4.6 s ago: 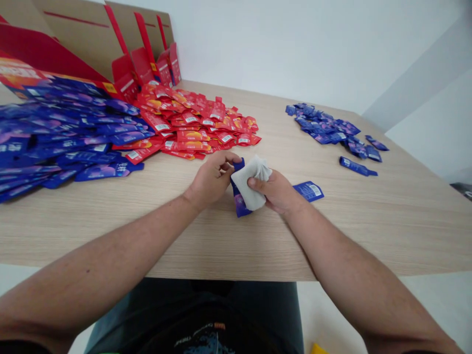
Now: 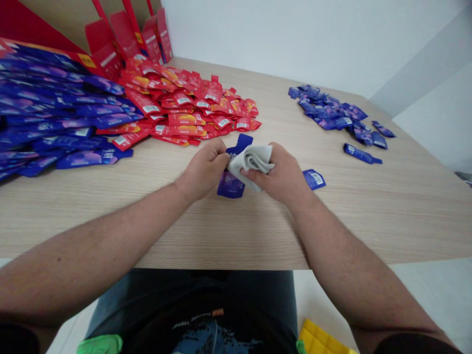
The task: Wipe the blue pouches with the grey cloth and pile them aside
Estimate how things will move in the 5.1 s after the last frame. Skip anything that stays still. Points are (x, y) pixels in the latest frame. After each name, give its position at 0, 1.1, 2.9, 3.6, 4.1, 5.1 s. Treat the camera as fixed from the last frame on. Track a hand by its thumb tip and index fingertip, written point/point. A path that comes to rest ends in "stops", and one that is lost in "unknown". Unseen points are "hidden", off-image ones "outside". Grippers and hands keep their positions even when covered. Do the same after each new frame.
grey cloth: (251, 163) (248, 164) (227, 188) (241, 179) (261, 157) (257, 167)
blue pouch: (234, 171) (226, 172) (231, 159) (232, 166) (233, 170) outside
left hand: (228, 158)/(223, 159) (239, 161)/(237, 159) (227, 153)/(219, 154) unknown
right hand: (243, 171)/(246, 162) (234, 168)/(239, 158) (227, 197)/(230, 189) (237, 186)/(242, 180) (248, 165)/(254, 165) (248, 167)/(254, 168)

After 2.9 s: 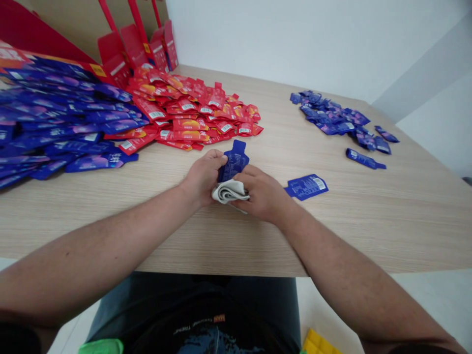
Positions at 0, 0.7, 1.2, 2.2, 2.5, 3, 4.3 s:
grey cloth: (229, 193) (243, 184) (263, 162) (260, 171) (259, 175) (268, 162) (275, 150)
blue pouch: (234, 164) (235, 171) (235, 175) (38, 18) hidden hidden hidden
blue pouch: (307, 187) (307, 187) (307, 187) (307, 187) (307, 187) (307, 187) (286, 199)
right hand: (229, 201)/(232, 194) (240, 190)/(244, 185) (250, 169)/(256, 170) (250, 172)/(256, 172) (252, 175)/(257, 175) (260, 163)/(266, 164) (269, 146)/(269, 146)

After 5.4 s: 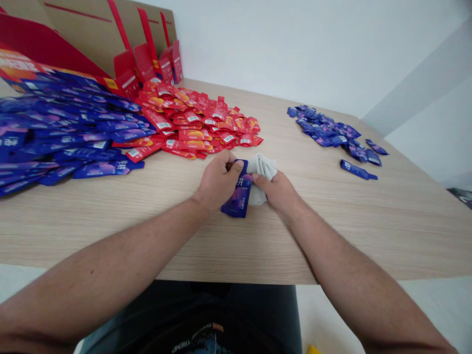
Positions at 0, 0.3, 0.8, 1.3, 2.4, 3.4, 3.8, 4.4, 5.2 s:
grey cloth: (260, 176) (263, 174) (283, 160) (266, 168) (252, 180) (251, 179) (241, 193) (246, 192) (252, 181)
blue pouch: (238, 193) (239, 190) (245, 182) (242, 187) (241, 180) (242, 172) stops
right hand: (250, 174)/(247, 174) (249, 175)/(249, 170) (274, 157)/(279, 150) (253, 177)/(255, 171) (244, 187)/(246, 180) (242, 190)/(245, 183) (242, 194)/(243, 188) (245, 198)/(244, 191) (247, 188)/(249, 182)

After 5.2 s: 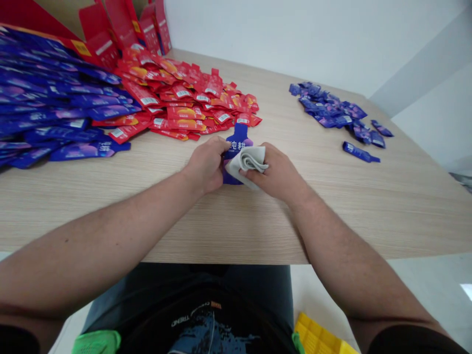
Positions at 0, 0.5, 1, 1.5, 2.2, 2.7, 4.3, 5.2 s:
grey cloth: (247, 163) (254, 152) (274, 143) (260, 150) (275, 140) (266, 146) (280, 136) (276, 146)
blue pouch: (237, 151) (238, 174) (239, 155) (236, 164) (244, 171) (240, 174) hidden (147, 154)
left hand: (234, 147)/(230, 144) (239, 153)/(233, 152) (234, 137)/(230, 140) (242, 147)/(234, 150) (249, 160)/(240, 164) (241, 151)/(237, 159) unknown
right hand: (242, 171)/(245, 165) (245, 160)/(247, 146) (263, 145)/(266, 139) (248, 151)/(253, 146) (265, 142)/(269, 133) (255, 149)/(258, 139) (268, 143)/(273, 130) (268, 147)/(278, 151)

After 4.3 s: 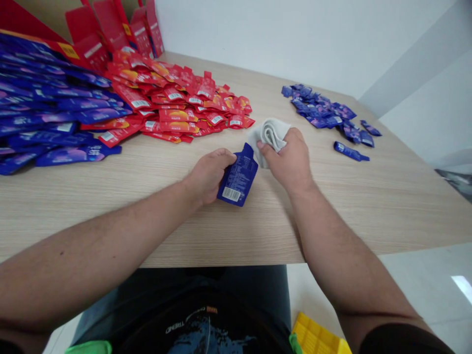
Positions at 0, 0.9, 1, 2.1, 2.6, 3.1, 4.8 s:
grey cloth: (271, 138) (269, 148) (266, 150) (260, 155) (259, 156) (244, 159) hidden
blue pouch: hidden (138, 159) (138, 180) (51, 179) hidden hidden hidden
right hand: (261, 145)/(265, 132) (261, 148)/(271, 153) (259, 149)/(270, 153) (253, 156)/(260, 154) (252, 158)/(259, 155) (245, 164)/(247, 160) (315, 104)/(323, 99)

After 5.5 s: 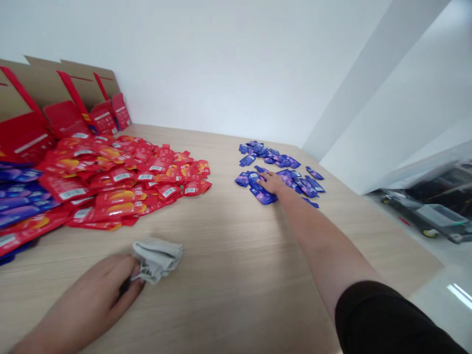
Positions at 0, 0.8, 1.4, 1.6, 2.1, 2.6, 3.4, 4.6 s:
bunch of blue pouches: (259, 187) (243, 234) stops
heap of blue pouches: (269, 155) (269, 155) (270, 149) (267, 152) (268, 159) (269, 174) (273, 185) (287, 201)
left hand: (138, 282)/(133, 288) (216, 181)/(219, 177) (256, 157)/(252, 148) (256, 149)/(250, 141) (264, 154)/(261, 150) (264, 166)/(265, 162) unknown
right hand: (256, 180)/(259, 173) (271, 189)/(271, 178) (286, 163)/(289, 158) (285, 157)/(290, 153) (273, 157)/(275, 155) (277, 164)/(277, 163) (305, 172)/(307, 170) (301, 189)/(300, 184)

